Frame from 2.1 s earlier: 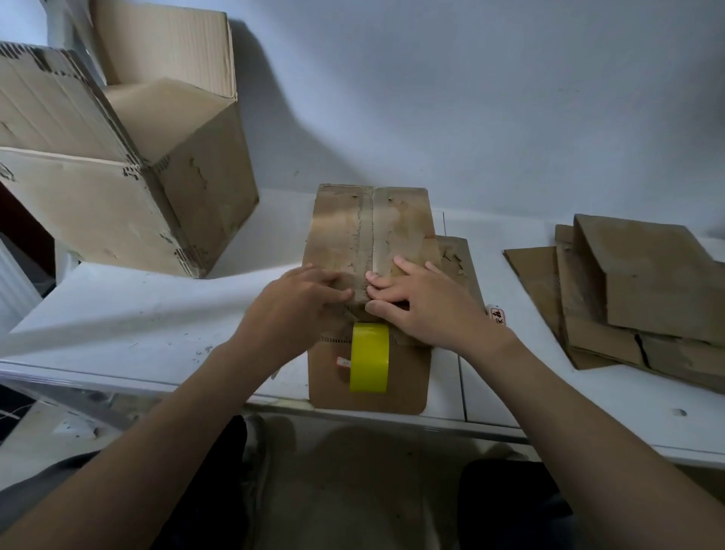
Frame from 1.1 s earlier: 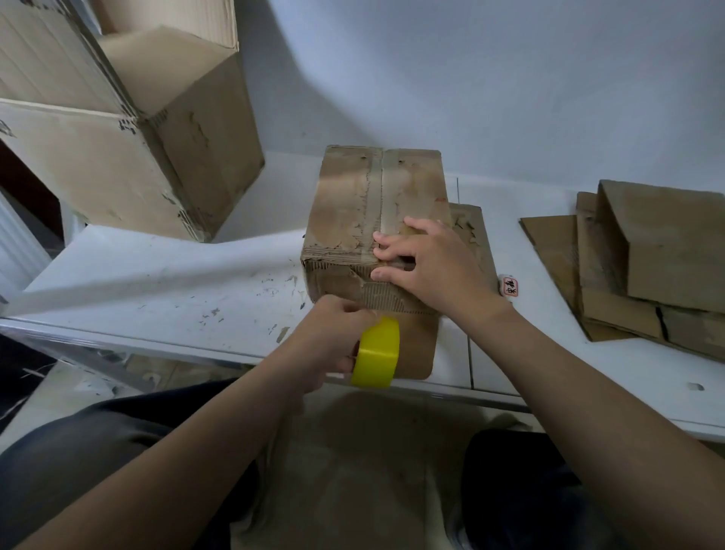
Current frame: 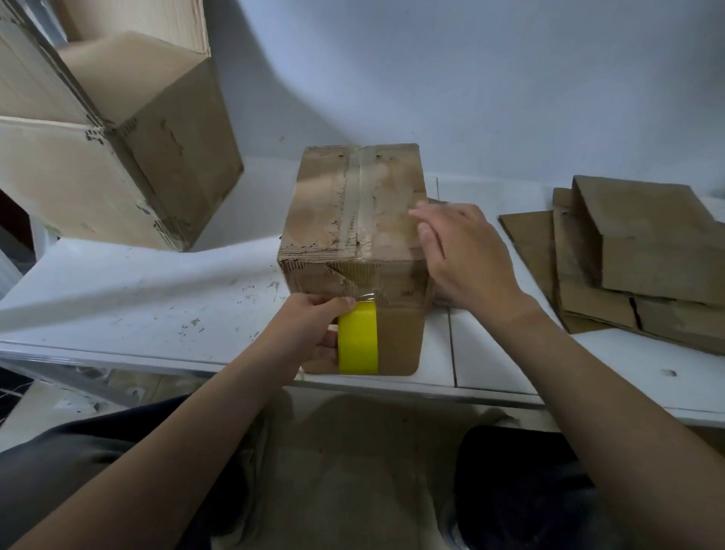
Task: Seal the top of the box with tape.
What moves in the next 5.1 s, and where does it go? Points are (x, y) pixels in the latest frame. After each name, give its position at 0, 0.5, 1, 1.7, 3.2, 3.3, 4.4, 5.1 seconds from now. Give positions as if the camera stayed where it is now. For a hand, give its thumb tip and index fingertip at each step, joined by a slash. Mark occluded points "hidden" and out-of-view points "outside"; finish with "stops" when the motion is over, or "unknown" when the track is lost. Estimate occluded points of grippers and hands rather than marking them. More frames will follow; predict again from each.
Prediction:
yellow tape roll: (357, 337) (357, 337) (357, 337) (366, 347) (329, 359) (329, 351) (373, 297) (439, 264)
small white oval cutter: (494, 290) (500, 295) (496, 257) (362, 274) (389, 203) (396, 204) stops
left hand: (355, 299)/(354, 301) (357, 296)/(355, 302) (355, 298)/(350, 302) (364, 303)/(356, 305) (337, 315)/(339, 314) (332, 311)/(334, 310) (340, 273)/(337, 287) (329, 235)/(334, 240)
right hand: (425, 225)/(413, 209) (505, 300)/(491, 295) (485, 251)/(494, 254) (359, 278)/(349, 267) (347, 237)/(361, 233) (343, 259)/(363, 239) (366, 330)/(372, 271) (447, 287)/(418, 261)

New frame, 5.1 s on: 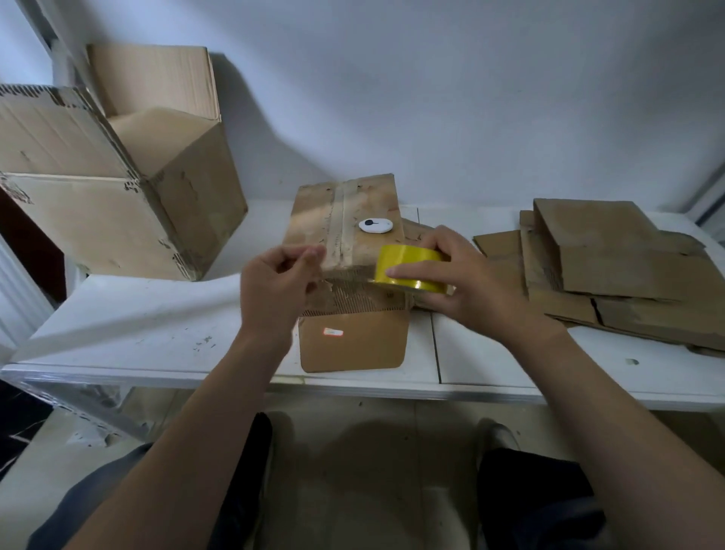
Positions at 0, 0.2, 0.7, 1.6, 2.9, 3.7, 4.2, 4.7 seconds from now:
yellow tape roll: (409, 268) (433, 258) (431, 251) (443, 253) (425, 269) (426, 282) (427, 276) (415, 276)
left hand: (320, 249)/(323, 251) (301, 246)/(303, 250) (276, 248)/(279, 257) (261, 257)/(263, 264) (275, 252)/(280, 256) (415, 293)/(402, 256) (365, 278)/(346, 240) (315, 245)/(284, 234)
right hand: (418, 287)/(390, 265) (446, 272)/(416, 261) (442, 260)/(410, 254) (457, 256)/(424, 254) (434, 283)/(406, 274) (434, 285)/(406, 275) (434, 289)/(408, 274) (400, 246)/(398, 256)

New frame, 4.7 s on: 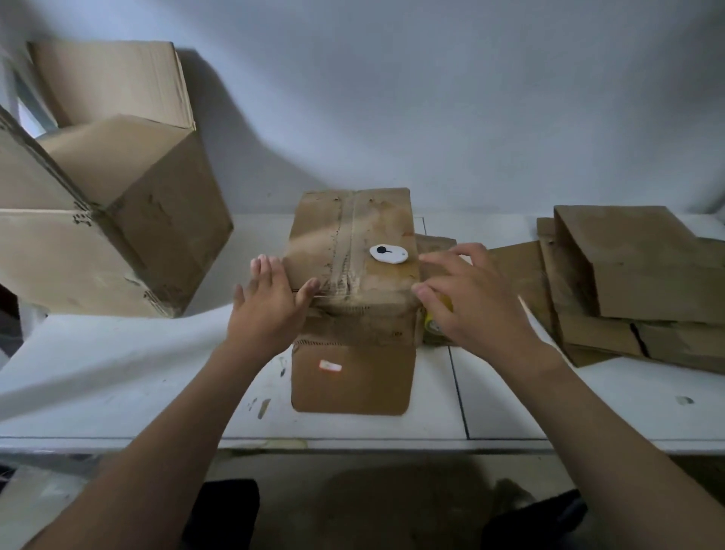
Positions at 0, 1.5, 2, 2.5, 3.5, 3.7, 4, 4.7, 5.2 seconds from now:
small brown cardboard box: (352, 269) (344, 265) (334, 270) (316, 271) (315, 276) (314, 275) (314, 272) (359, 275) (386, 281)
yellow tape roll: (437, 318) (437, 318) (420, 322) (381, 352) (376, 362) (377, 370) stops
small white oval cutter: (389, 253) (389, 253) (389, 253) (389, 253) (389, 253) (389, 253) (340, 268) (378, 274) (391, 274)
left hand: (314, 279)/(276, 262) (280, 300)/(276, 310) (281, 299)/(263, 321) (352, 315)/(329, 300) (336, 346)/(334, 290) (354, 329)/(329, 291) (353, 328)/(319, 301) (355, 340)/(332, 308) (345, 336)/(315, 250)
right hand: (419, 283)/(414, 290) (385, 301)/(366, 273) (401, 320)/(398, 287) (374, 365)/(369, 313) (364, 376)/(365, 328) (362, 365)/(365, 332) (355, 264)/(354, 255) (374, 282)/(388, 274) (385, 281)/(403, 278)

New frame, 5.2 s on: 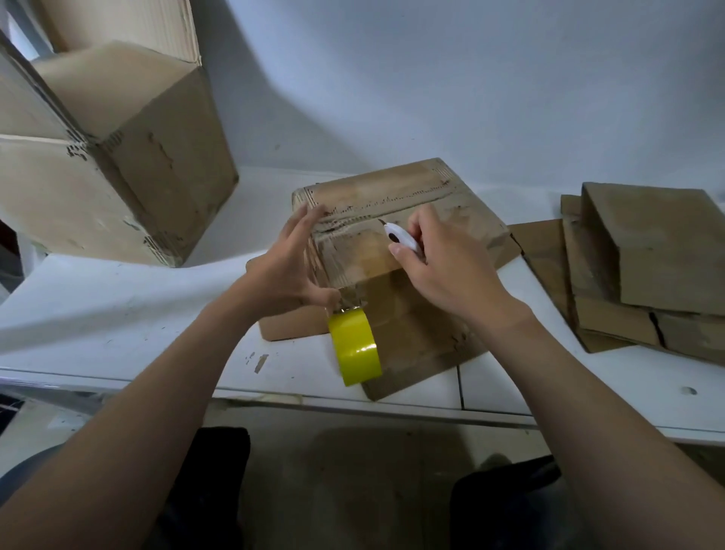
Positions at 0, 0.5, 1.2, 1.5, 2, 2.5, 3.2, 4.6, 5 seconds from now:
small brown cardboard box: (394, 244) (384, 243) (371, 248) (374, 247) (375, 247) (372, 245) (371, 247) (381, 238) (377, 239)
yellow tape roll: (355, 345) (355, 345) (317, 334) (322, 333) (327, 356) (326, 356) (325, 358) (236, 315) (238, 316)
small white oval cutter: (401, 237) (370, 249) (312, 271) (315, 276) (313, 279) (303, 289) (296, 298) hidden hidden
left hand: (348, 297)/(322, 207) (318, 286)/(306, 233) (309, 297)/(295, 297) (311, 293)/(310, 295) (319, 311)/(325, 317) (318, 308)/(324, 316) (319, 310)/(322, 317) (240, 274)/(241, 276) (240, 272)/(237, 274)
right hand: (393, 243)/(412, 242) (367, 252)/(381, 247) (316, 275)/(314, 263) (320, 279)/(317, 269) (318, 282)/(314, 270) (308, 286)/(309, 276) (307, 300)/(299, 294) (308, 287)/(326, 264) (289, 264)/(328, 266)

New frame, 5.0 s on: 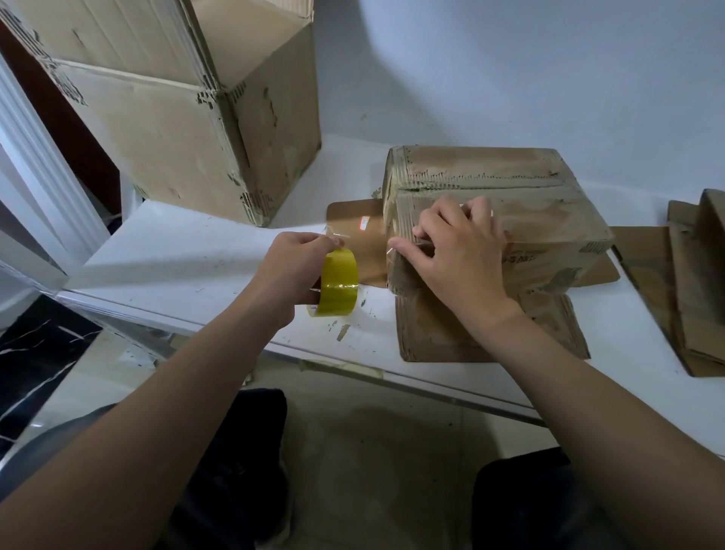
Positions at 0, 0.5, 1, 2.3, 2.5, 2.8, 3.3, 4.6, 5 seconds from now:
small brown cardboard box: (489, 222) (493, 221) (484, 227) (479, 216) (467, 209) (476, 210) stops
yellow tape roll: (336, 282) (346, 277) (438, 291) (370, 199) (376, 180) (491, 233) (545, 259) (603, 284) (613, 282)
small white oval cutter: hidden (489, 212) (463, 143) stops
left hand: (343, 239)/(335, 241) (355, 231)/(357, 236) (444, 250)/(461, 257) (427, 222)/(395, 167) (403, 193)/(394, 138) (485, 215)/(498, 169) (528, 236)/(520, 228) (415, 196)/(404, 215) (393, 203)/(383, 221)
right hand: (393, 237)/(430, 245) (392, 263)/(423, 241) (556, 224)/(552, 212) (489, 263)/(515, 239) (474, 254)/(500, 233) (508, 250)/(513, 202) (522, 293)/(539, 220) (593, 308)/(577, 276) (605, 296)/(595, 266)

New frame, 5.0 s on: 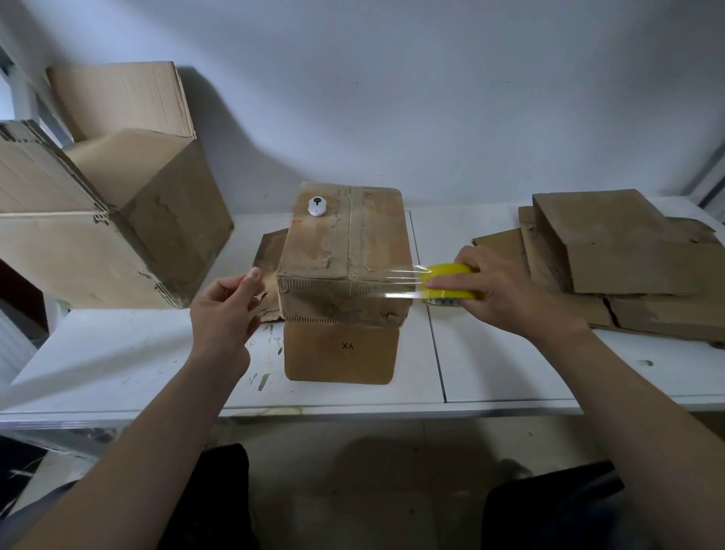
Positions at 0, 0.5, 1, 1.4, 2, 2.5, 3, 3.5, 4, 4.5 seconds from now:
yellow tape roll: (449, 284) (436, 288) (431, 288) (430, 288) (433, 290) (423, 290) (423, 289) (421, 296) (414, 292) (414, 292)
left hand: (258, 266)/(252, 282) (262, 268)/(264, 278) (273, 274)/(276, 284) (269, 274)/(255, 284) (428, 330)/(407, 284) (353, 280)/(339, 246) (300, 248)/(289, 231) (367, 278)/(330, 241) (366, 288)/(330, 237) (321, 285)/(278, 271)
right hand: (453, 296)/(428, 275) (443, 300)/(414, 287) (434, 299)/(409, 284) (434, 294)/(408, 285) (430, 296)/(417, 287) (423, 299)/(399, 284) (429, 298)/(399, 285) (406, 288)/(401, 283) (385, 299)/(405, 282) (388, 299)/(404, 284)

